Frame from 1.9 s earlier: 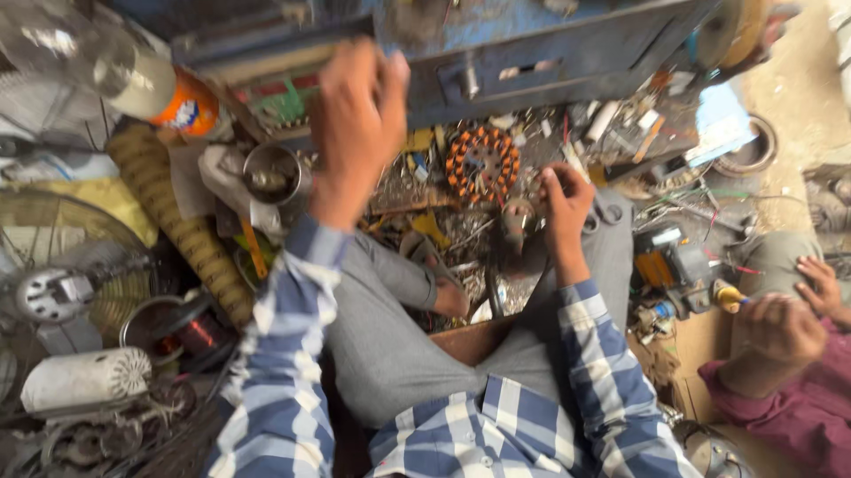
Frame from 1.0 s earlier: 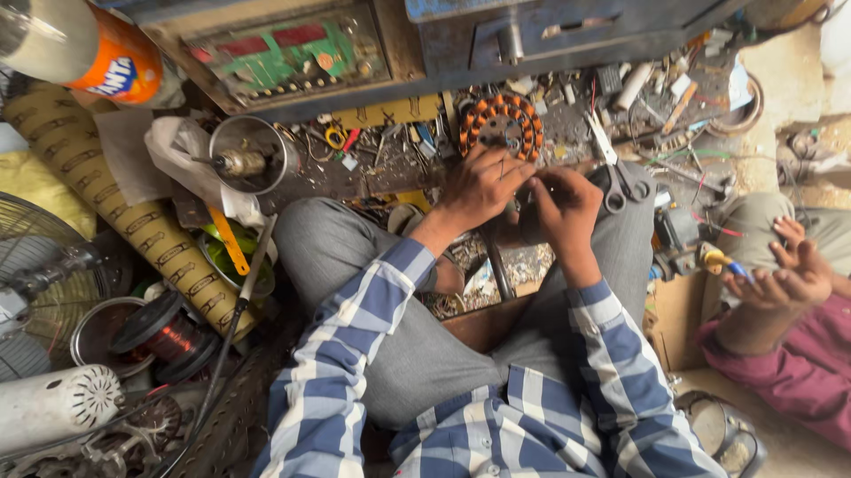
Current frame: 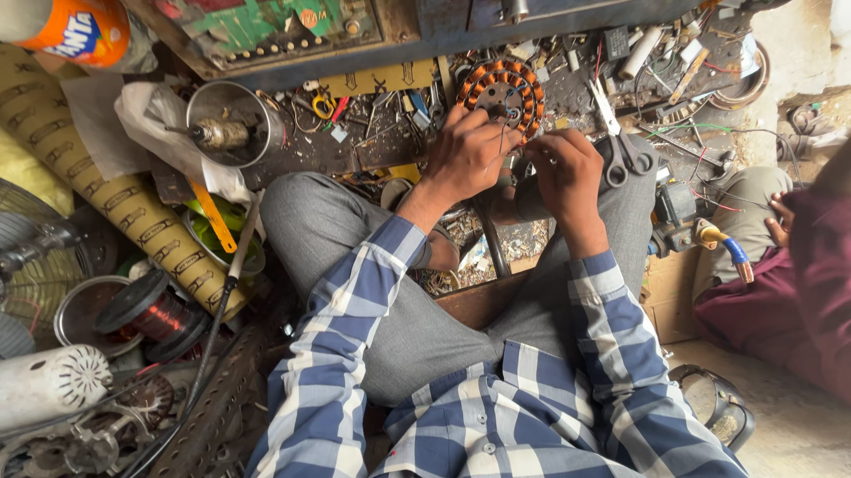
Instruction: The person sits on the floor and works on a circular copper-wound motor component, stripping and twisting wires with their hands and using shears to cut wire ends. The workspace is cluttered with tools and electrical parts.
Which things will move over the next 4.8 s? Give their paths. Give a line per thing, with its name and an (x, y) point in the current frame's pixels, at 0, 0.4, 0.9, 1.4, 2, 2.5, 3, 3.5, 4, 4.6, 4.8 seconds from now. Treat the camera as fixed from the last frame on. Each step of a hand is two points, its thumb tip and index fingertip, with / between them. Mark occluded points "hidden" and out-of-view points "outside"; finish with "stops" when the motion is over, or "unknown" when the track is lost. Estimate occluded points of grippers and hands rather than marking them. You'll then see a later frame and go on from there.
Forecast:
left hand: (507, 145)/(517, 138) (505, 130)/(505, 130) (501, 136)/(507, 125) (503, 138)/(501, 139) (498, 141)/(507, 143) (498, 143)/(506, 145) (492, 148)/(506, 143) (491, 144)/(500, 136) stops
right hand: (533, 150)/(535, 142) (536, 144)/(545, 132) (522, 149)/(524, 139) (519, 144)/(517, 139) (532, 141)/(534, 139) (520, 145)/(519, 143) (518, 157)/(522, 150) (506, 157)/(516, 143) (509, 157)/(520, 144) (503, 150)/(512, 145) (505, 142)/(504, 149)

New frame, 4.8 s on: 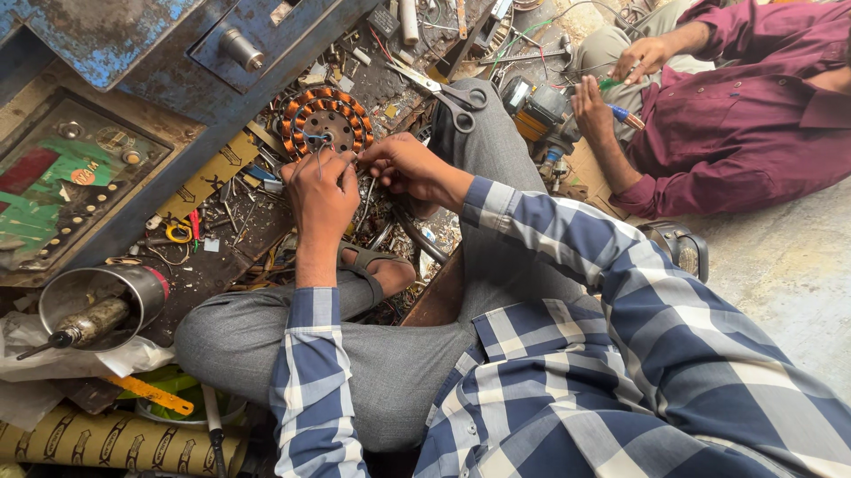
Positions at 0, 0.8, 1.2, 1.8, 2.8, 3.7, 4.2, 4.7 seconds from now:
round copper-wound motor stator: (326, 130) (324, 131) (321, 130) (319, 137) (326, 136) (318, 146) stops
left hand: (351, 165)/(352, 154) (350, 168)/(351, 157) (351, 166)/(351, 157) (344, 170)/(347, 160) (351, 174)/(351, 163) (341, 180)/(339, 173) (347, 181)/(344, 175) (339, 181)/(340, 172)
right hand: (366, 157)/(369, 162) (369, 166)/(377, 160) (365, 161)/(371, 157) (376, 176)/(373, 158) (372, 161)/(375, 170) (371, 165)/(371, 167) (358, 177)/(358, 169) (359, 173)/(361, 165)

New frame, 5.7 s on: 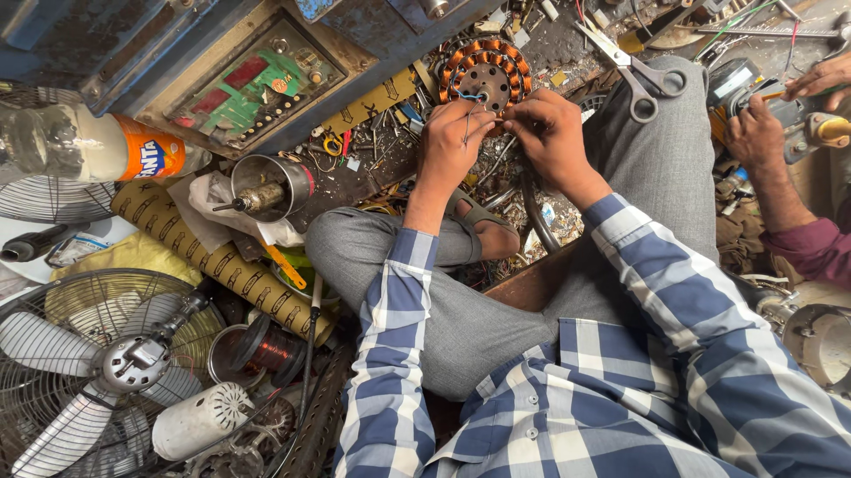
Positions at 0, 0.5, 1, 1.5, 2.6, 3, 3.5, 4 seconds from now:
left hand: (491, 124)/(491, 114) (476, 114)/(476, 105) (473, 110)/(473, 99) (468, 114)/(469, 105) (463, 116)/(464, 109) (464, 117)/(464, 106) (442, 115)/(434, 99) (468, 103)/(462, 94)
right hand: (507, 122)/(511, 113) (488, 122)/(494, 109) (501, 122)/(505, 107) (502, 117)/(501, 105) (480, 120)/(482, 104) (486, 120)/(487, 103) (486, 113)/(492, 101) (488, 119)/(494, 107)

